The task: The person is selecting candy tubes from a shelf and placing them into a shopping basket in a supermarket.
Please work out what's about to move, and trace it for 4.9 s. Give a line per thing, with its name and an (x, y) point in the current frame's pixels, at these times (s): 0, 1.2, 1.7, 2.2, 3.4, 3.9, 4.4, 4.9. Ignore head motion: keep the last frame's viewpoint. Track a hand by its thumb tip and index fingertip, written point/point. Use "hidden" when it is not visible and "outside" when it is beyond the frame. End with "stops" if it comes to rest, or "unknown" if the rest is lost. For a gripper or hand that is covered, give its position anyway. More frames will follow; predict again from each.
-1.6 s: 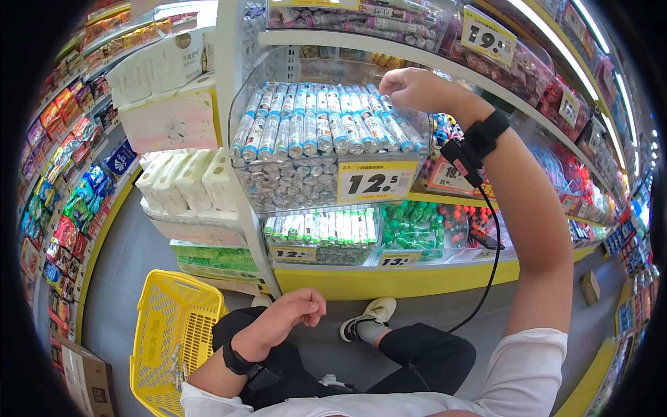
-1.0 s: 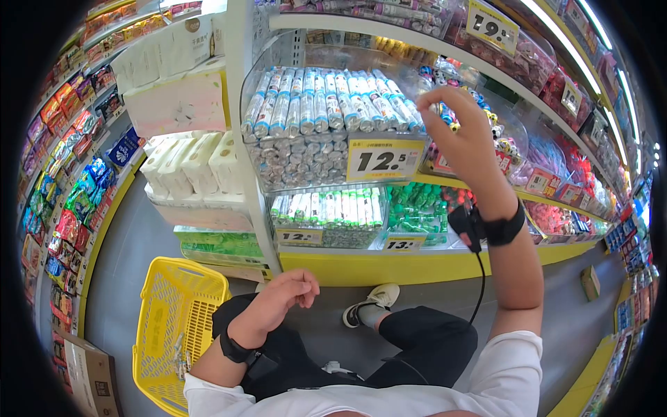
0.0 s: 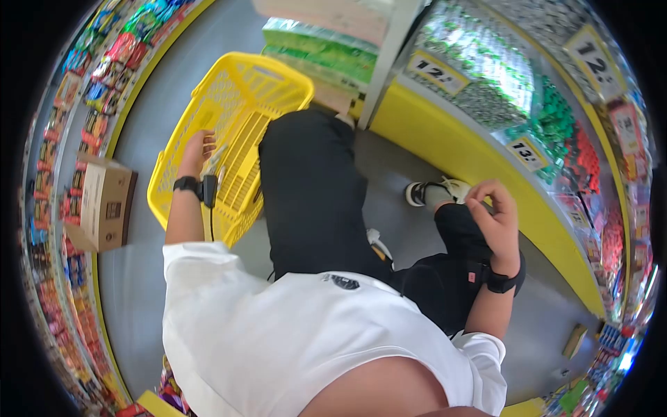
white candy tube with blue ends: hidden (236, 127) (355, 83) (447, 114) hidden hidden hidden hidden
left hand: (207, 130)/(212, 133) (236, 118)/(236, 117) (355, 66)/(372, 64) (452, 96)/(465, 103) (449, 102)/(450, 122) (445, 103)/(445, 125) stops
right hand: (471, 203)/(478, 201) (462, 186)/(469, 181) (438, 156)/(450, 137) (445, 158)/(467, 123) unknown

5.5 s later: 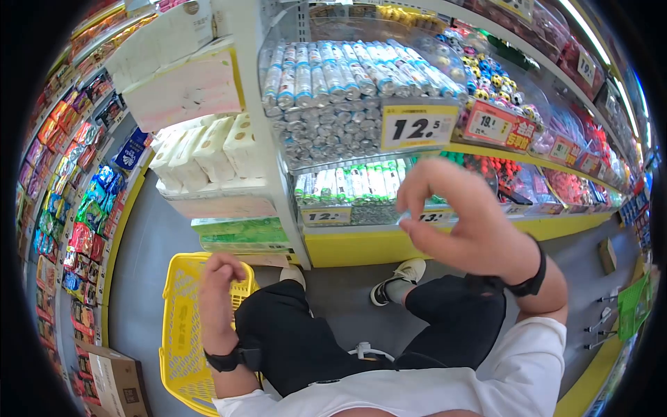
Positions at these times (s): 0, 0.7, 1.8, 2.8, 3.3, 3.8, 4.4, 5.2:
white candy tube with blue ends: hidden hidden hidden hidden (226, 295) (365, 271) (380, 264) (382, 74)
left hand: (224, 265)/(236, 269) (225, 323)/(222, 326) (231, 343)/(227, 344) (231, 342)/(227, 342) (218, 284)/(215, 282) (360, 254)/(356, 238) (368, 238)/(365, 230) (368, 245)/(370, 246)
right hand: (411, 221)/(423, 214) (412, 292)/(418, 289) (406, 285)/(413, 283) (412, 285)/(418, 284) (410, 284)/(418, 279) (391, 292)/(396, 270) (388, 292)/(390, 258) (395, 104)/(392, 63)

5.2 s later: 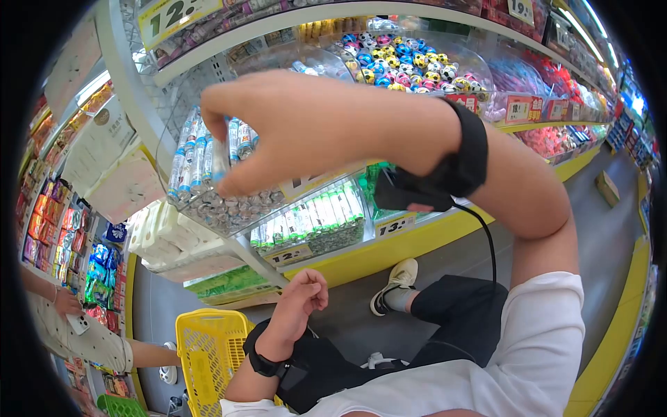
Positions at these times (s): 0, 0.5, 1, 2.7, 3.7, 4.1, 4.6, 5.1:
left hand: (316, 285)/(321, 284) (318, 288)/(323, 288) (309, 300)/(317, 302) (305, 307)/(314, 309) (214, 334)/(220, 335) (235, 362)/(234, 365) (236, 380)/(232, 384) (237, 378)/(233, 381)
right hand: (236, 187)/(235, 133) (197, 140)/(203, 109) (196, 129)/(204, 105) (192, 119)/(195, 110) (387, 320)/(393, 313) (386, 316)/(392, 312) (382, 307)/(388, 304) (382, 305)/(388, 302)

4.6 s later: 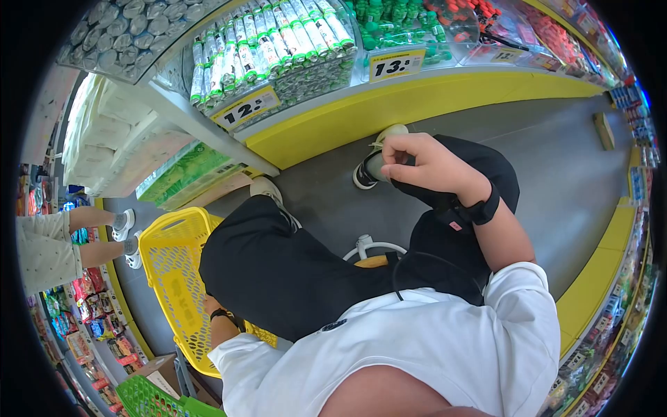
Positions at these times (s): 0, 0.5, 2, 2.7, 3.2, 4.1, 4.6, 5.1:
white candy tube with blue ends: hidden hidden (300, 182) outside hidden hidden hidden hidden
left hand: (216, 292)/(214, 299) (217, 290)/(214, 295) (289, 159)/(269, 126) (260, 144)/(279, 142) (266, 148)/(282, 150) (256, 168)/(275, 172) (255, 175)/(274, 179) (252, 182)/(272, 185)
right hand: (388, 171)/(396, 166) (387, 167)/(396, 163) (336, 217)/(318, 176) (347, 64)/outside unknown

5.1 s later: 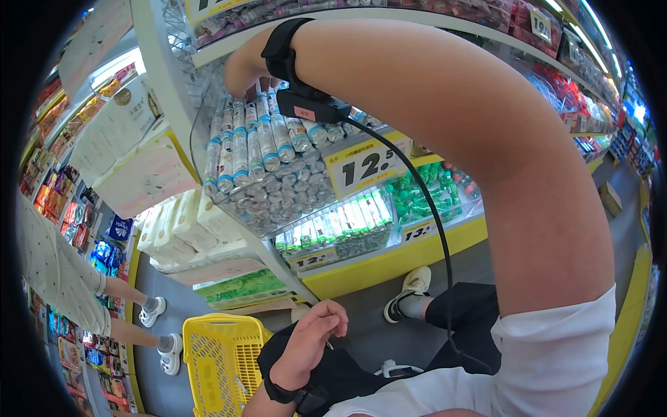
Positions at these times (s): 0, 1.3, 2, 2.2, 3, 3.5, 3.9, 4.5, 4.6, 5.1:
white candy tube with blue ends: hidden hidden hidden hidden hidden hidden (235, 340) (346, 316) (364, 312) (376, 305)
left hand: (335, 318)/(343, 320) (314, 312)/(324, 314) (238, 352)/(242, 354) (244, 369)/(245, 371) (246, 383)/(238, 385) (244, 371)/(239, 371) (239, 345)/(236, 338) (348, 331)/(348, 308) (364, 325)/(365, 305) (375, 313)/(376, 300)
right hand: (239, 94)/(250, 84) (255, 112)/(259, 110) (423, 323)/(432, 316) (418, 321)/(426, 316) (411, 311)/(419, 307) (413, 310)/(420, 307) (419, 314)/(426, 309) (399, 337)/(397, 317) (395, 339)/(392, 312) (386, 332)/(379, 300)

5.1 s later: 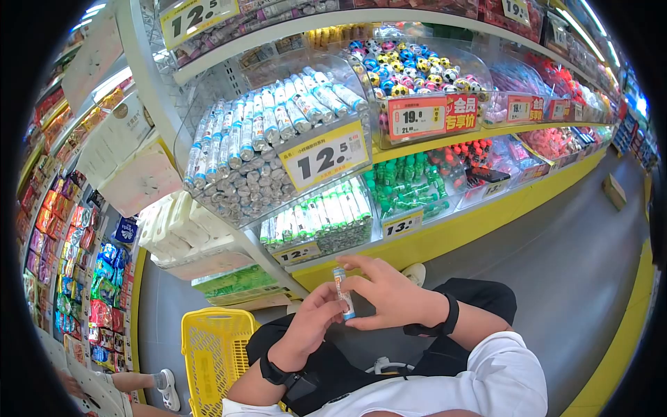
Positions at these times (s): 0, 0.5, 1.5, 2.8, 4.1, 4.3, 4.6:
left hand: (344, 302)/(347, 290) (328, 290)/(339, 287) (331, 294)/(339, 297) (328, 309)/(337, 310) (331, 308)/(341, 310) (328, 309)/(337, 310) (288, 306)/(298, 305)
right hand: (353, 321)/(344, 288) (353, 310)/(338, 274) (214, 117)/(236, 94) (223, 106)/(231, 98) (230, 95)/(227, 91) (215, 99)/(222, 95) (254, 165)/(263, 155)

